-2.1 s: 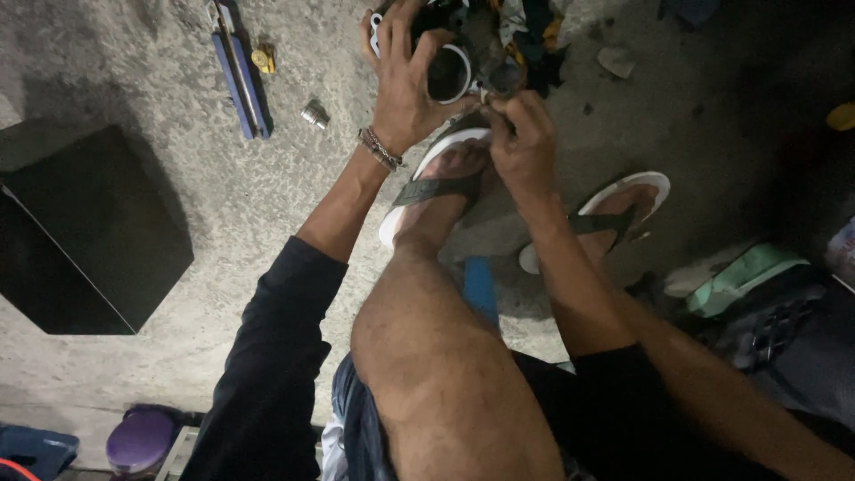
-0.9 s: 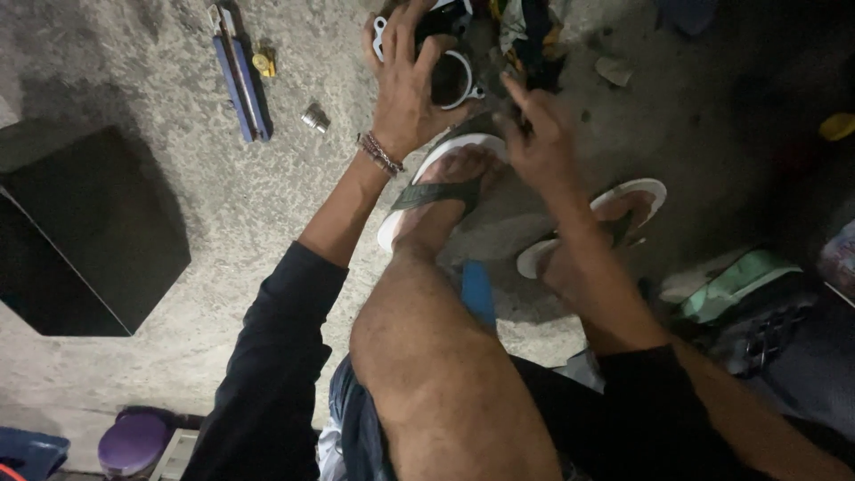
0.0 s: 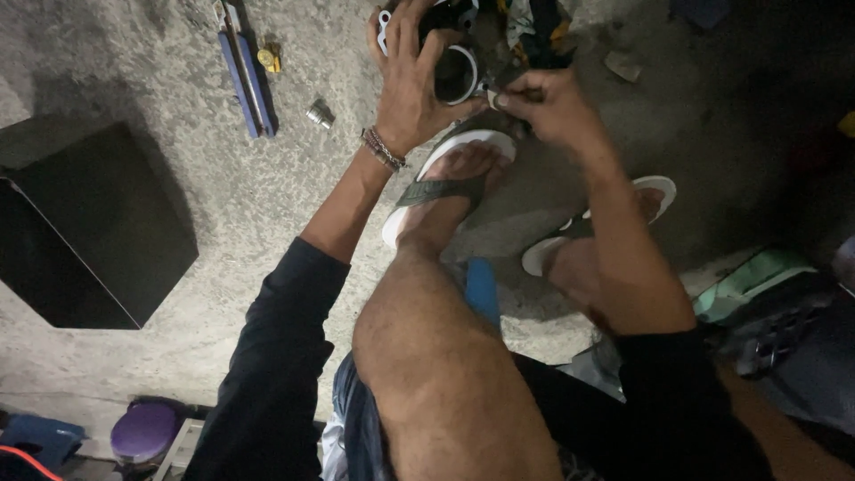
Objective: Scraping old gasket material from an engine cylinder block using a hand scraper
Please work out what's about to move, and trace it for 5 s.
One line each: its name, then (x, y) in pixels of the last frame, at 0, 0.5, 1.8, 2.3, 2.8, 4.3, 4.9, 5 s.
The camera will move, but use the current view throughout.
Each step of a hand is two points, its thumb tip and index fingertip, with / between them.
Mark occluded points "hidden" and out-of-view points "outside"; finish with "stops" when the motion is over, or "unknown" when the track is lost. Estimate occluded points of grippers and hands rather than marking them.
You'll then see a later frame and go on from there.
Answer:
thin metal scraper blade: (494, 96) (495, 98) (512, 94) (481, 115) (482, 113) (487, 98) stops
left hand: (490, 104)/(459, 41) (498, 108)/(458, 43) (466, 109)/(460, 36) (475, 132)/(482, 48) (474, 133)/(480, 45) (495, 116)/(482, 48) (476, 107)/(479, 52) (470, 112)/(479, 53)
right hand: (505, 104)/(503, 99) (505, 101)/(502, 100) (518, 104)/(517, 96) (485, 118)/(481, 112) (483, 116)/(479, 121) (494, 104)/(495, 98) stops

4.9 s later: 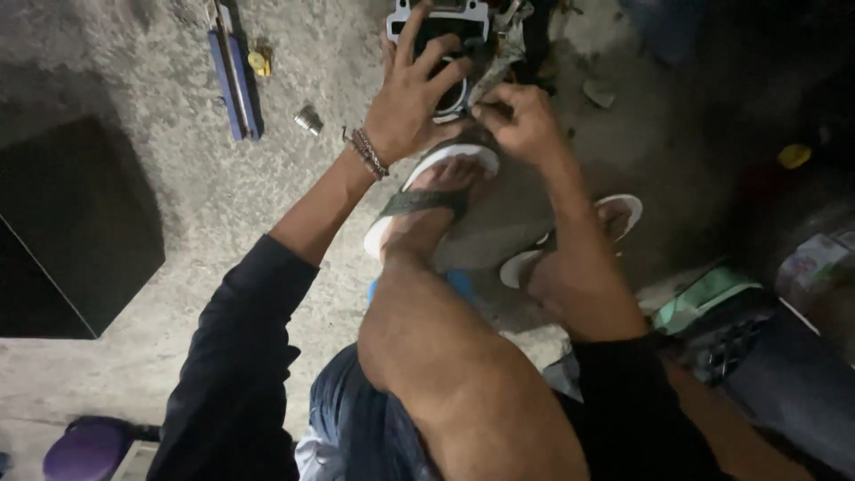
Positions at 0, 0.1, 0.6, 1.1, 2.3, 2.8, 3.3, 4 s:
thin metal scraper blade: (478, 111) (478, 114) (516, 109) (477, 114) (488, 113) (480, 108) stops
left hand: (463, 120)/(470, 67) (457, 124)/(469, 68) (471, 107)/(471, 58) (433, 67)/(434, 11) (459, 107)/(436, 32) (475, 107)/(436, 35) (475, 107)/(434, 35) (464, 105)/(434, 30)
right hand: (481, 117)/(483, 109) (480, 119)/(484, 113) (524, 96)/(520, 101) (475, 118)/(490, 104) (487, 125)/(492, 107) (476, 120)/(483, 106) (476, 123)/(483, 111) (469, 123)/(476, 115)

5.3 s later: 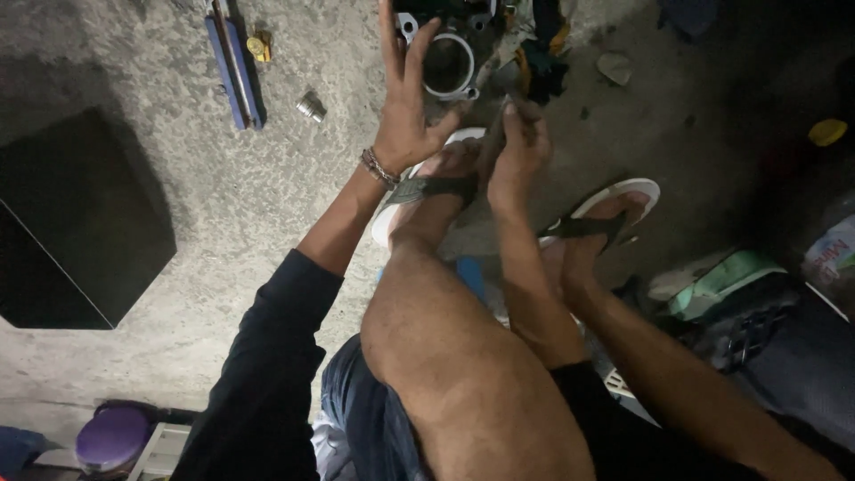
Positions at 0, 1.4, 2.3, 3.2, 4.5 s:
thin metal scraper blade: (508, 104) (475, 113) (475, 107) (478, 109) hidden
right hand: (507, 113)/(510, 104) (471, 125)/(474, 114) (472, 120)/(478, 112) (476, 123)/(482, 113) (546, 73)/(555, 70)

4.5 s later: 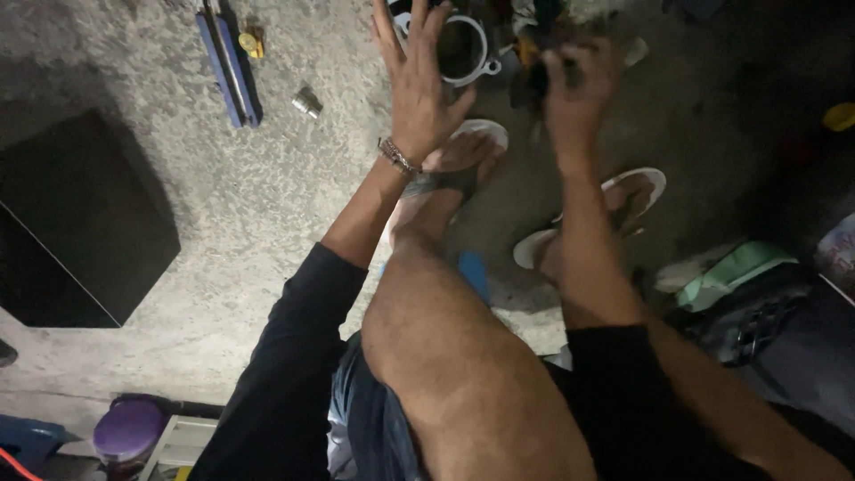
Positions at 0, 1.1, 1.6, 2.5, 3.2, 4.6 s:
small gray sandpaper piece: hidden (498, 109) (488, 105) (485, 97) (495, 109) (500, 119)
yellow and dark green rag: (545, 40) (576, 35) stops
left hand: (473, 81)/(444, 8) (480, 129)/(460, 77) (462, 107)/(433, 53) (468, 92)/(454, 44) (456, 116)/(461, 43) (478, 103)/(465, 38)
right hand: (554, 56)/(564, 53) (525, 117)/(526, 92) (507, 133)/(529, 92) (498, 118)/(506, 103) (525, 114)/(531, 105) (518, 114)/(532, 96)

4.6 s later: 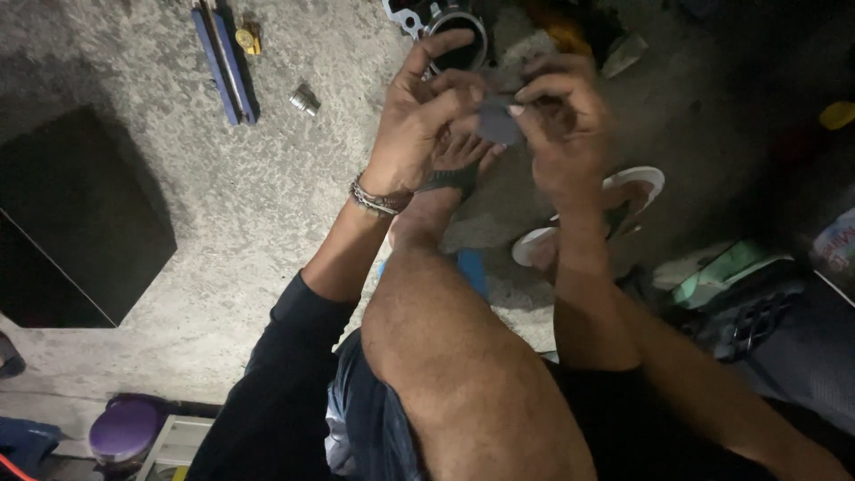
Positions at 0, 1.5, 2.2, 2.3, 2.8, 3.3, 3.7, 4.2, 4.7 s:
small gray sandpaper piece: (497, 119) (450, 145) (458, 146) (456, 153) (469, 138) (469, 137) (506, 133) (513, 74) (525, 77)
left hand: (475, 103)/(463, 37) (436, 159)/(425, 99) (450, 142)/(447, 134) (451, 146)/(445, 142) (467, 122)/(463, 123) (463, 126)/(459, 128) (473, 118)/(470, 92) (495, 22)/outside (502, 19)/outside
right hand: (516, 113)/(529, 96) (451, 164)/(453, 138) (465, 145)/(461, 148) (462, 146)/(460, 153) (483, 124)/(477, 129) (482, 123)/(478, 127) (528, 107)/(522, 107) (503, 67)/(508, 67) (510, 65)/(529, 70)

